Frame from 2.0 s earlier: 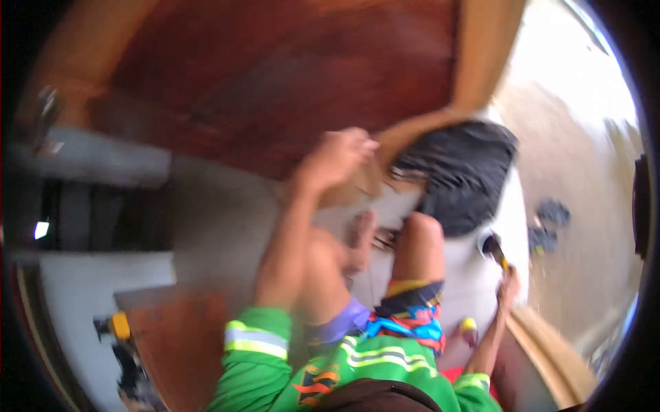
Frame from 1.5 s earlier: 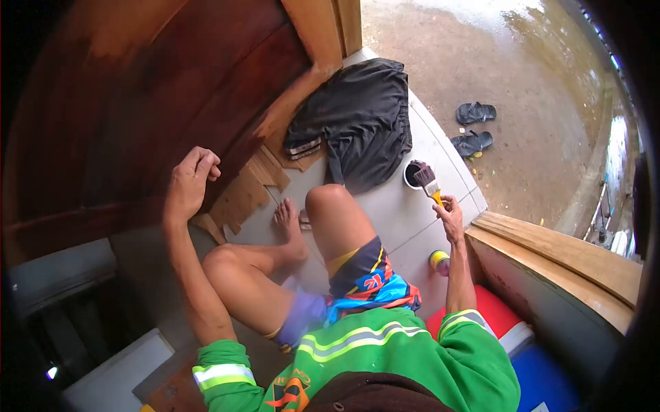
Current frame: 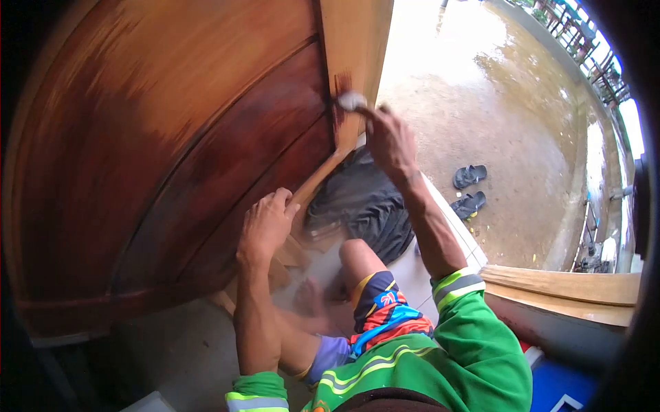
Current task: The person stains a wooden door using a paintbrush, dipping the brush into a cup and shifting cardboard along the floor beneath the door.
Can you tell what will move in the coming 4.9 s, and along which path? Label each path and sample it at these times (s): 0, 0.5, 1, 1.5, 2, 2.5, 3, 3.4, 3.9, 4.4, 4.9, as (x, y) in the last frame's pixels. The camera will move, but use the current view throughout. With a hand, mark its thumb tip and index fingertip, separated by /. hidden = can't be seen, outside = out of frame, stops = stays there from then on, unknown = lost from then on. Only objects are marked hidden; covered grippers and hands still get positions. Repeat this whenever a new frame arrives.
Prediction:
yellow-handled paintbrush: (360, 106) (358, 136) (360, 114) (366, 162) (413, 16) (394, 43) (375, 104) outside (394, 76) (365, 109) (355, 62)
left hand: (296, 204)/(287, 194) (305, 206)/(294, 195) (303, 208)/(290, 195) (309, 215)/(296, 198) (326, 206)/(313, 189) (334, 200)/(320, 184) (335, 202)/(320, 186) (339, 196)/(324, 181) stops
right hand: (372, 122)/(360, 109) (363, 152)/(359, 137) (371, 134)/(362, 117) (370, 169)/(367, 156) (422, 45)/(418, 28) (413, 54)/(399, 46) (384, 119)/(380, 104) (416, 26)/(399, 2) (401, 98)/(395, 82) (374, 131)/(369, 107) (370, 89)/(362, 66)

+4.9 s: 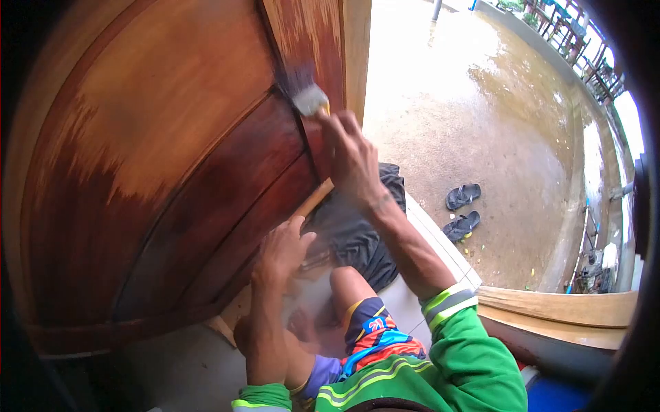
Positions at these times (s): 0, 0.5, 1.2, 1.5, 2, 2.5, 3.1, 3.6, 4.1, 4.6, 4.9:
yellow-handled paintbrush: (319, 107) (330, 135) (361, 132) (354, 170) (366, 137) (358, 167) (354, 126) (361, 126) (360, 86) (355, 26) (341, 16)
left hand: (314, 234)/(299, 219) (308, 235)/(295, 220) (311, 253)/(301, 228) (308, 262)/(301, 236) (311, 262)/(305, 235) (306, 260)/(299, 236) (312, 251)/(301, 232) (302, 243)/(291, 228) (309, 240)/(297, 224) (306, 238)/(293, 224) (299, 236)/(287, 221)
right hand: (336, 134)/(325, 112) (341, 157)/(333, 141) (367, 147)/(362, 137) (359, 180)/(356, 174) (371, 150)/(364, 142) (360, 173)/(362, 169) (362, 137)/(359, 129) (376, 134)/(363, 123) outside (376, 34)/(360, 26) (364, 48)/(346, 29)

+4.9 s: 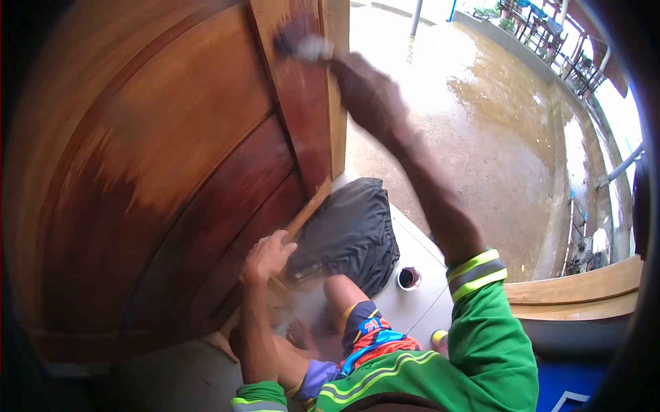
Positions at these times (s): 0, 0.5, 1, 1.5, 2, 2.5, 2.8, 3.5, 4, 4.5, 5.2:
yellow-handled paintbrush: (324, 51) (268, 16) (282, 88) (268, 66) (249, 50) (322, 164) (328, 170) (338, 180) (342, 185) (334, 176) (307, 218)
left hand: (294, 244)/(281, 232) (294, 244)/(283, 234) (287, 246)/(276, 235) (284, 244)/(273, 234) (288, 243)/(277, 232) (284, 243)/(272, 232) (283, 241)/(272, 231) (286, 242)/(273, 231) (288, 251)/(277, 239) (299, 261)/(289, 244) (286, 273)/(279, 246)
right hand: (343, 77)/(328, 62) (330, 22)/(301, 12) (330, 107)/(326, 94) (324, 83)/(323, 78) (318, 43)/(299, 34) (339, 178)/(325, 148) (337, 15)/(330, 7) (363, 12)/(354, 5) (349, 192)/(346, 185) (343, 186)/(337, 179) (334, 192)/(338, 193)

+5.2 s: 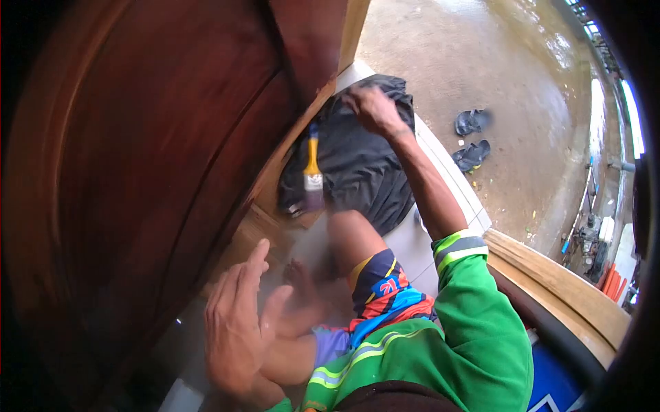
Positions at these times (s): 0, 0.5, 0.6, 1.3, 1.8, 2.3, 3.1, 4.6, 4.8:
yellow-handled paintbrush: (312, 172) (295, 198) (294, 198) (367, 110) (357, 98) (361, 103) (362, 108) (380, 107) (344, 124)
left hand: (283, 290)/(263, 241) (258, 280)/(239, 237) (259, 278)/(239, 237) (264, 275)/(243, 233) (271, 279)/(253, 237) (279, 280)/(264, 237) (287, 281)/(271, 238) (298, 276)/(289, 232) (297, 276)/(289, 232)
right hand: (345, 99)/(350, 100) (298, 191)/(287, 190) (296, 191)/(286, 189) (371, 112)/(371, 106) (355, 111)/(353, 101) (357, 117)/(354, 105) (359, 117)/(358, 108) (350, 125)/(352, 116) (333, 136)/(333, 130)

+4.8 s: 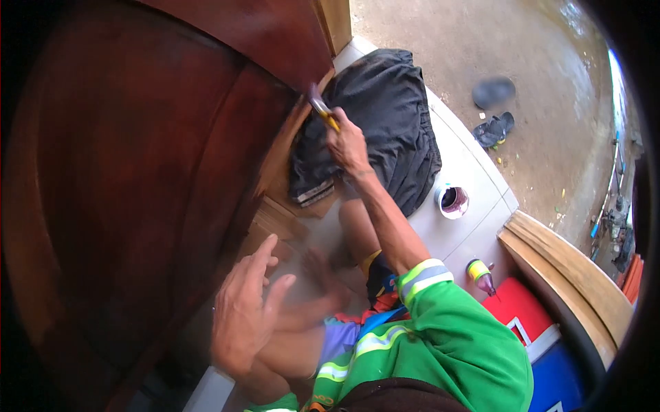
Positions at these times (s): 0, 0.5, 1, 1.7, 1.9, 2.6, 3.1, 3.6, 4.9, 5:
yellow-handled paintbrush: (325, 113) outside (337, 16) (357, 90) (343, 56) (465, 216) (461, 205) (474, 220) hidden hidden
left hand: (284, 282)/(272, 238) (284, 276)/(267, 238) (277, 250)/(257, 221) (270, 259)/(250, 229) (266, 254)/(246, 224) (268, 241)/(261, 232) (266, 241)/(258, 236) (260, 238)/(257, 246) (250, 226)/(240, 223) (252, 243)/(242, 237)
right hand: (332, 123)/(332, 115) (357, 22)/outside (366, 30)/(341, 10) (368, 98)/(361, 83) (359, 64)/(348, 51) (476, 217)/(477, 218) (468, 210)/(469, 212) (481, 231)/(481, 224) unknown

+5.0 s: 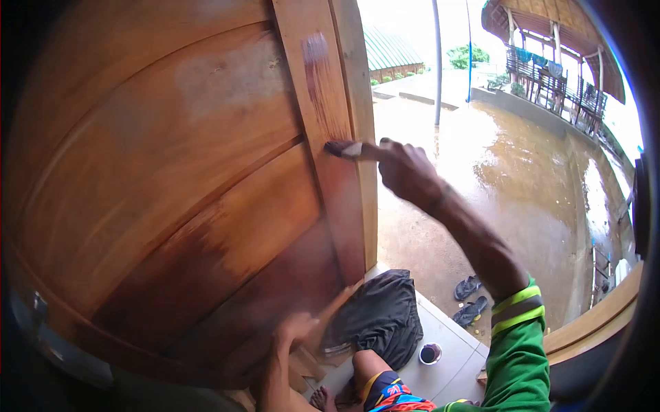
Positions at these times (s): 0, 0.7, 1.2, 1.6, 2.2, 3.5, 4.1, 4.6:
yellow-handled paintbrush: (363, 151) (362, 131) (373, 76) (381, 27) hidden (368, 99) (375, 155) hidden
right hand: (384, 158)/(365, 148) (383, 133)/(361, 121) outside (390, 46)/(388, 43) (376, 35)/(379, 35) (382, 113)/(379, 104) (385, 156)/(384, 154) unknown

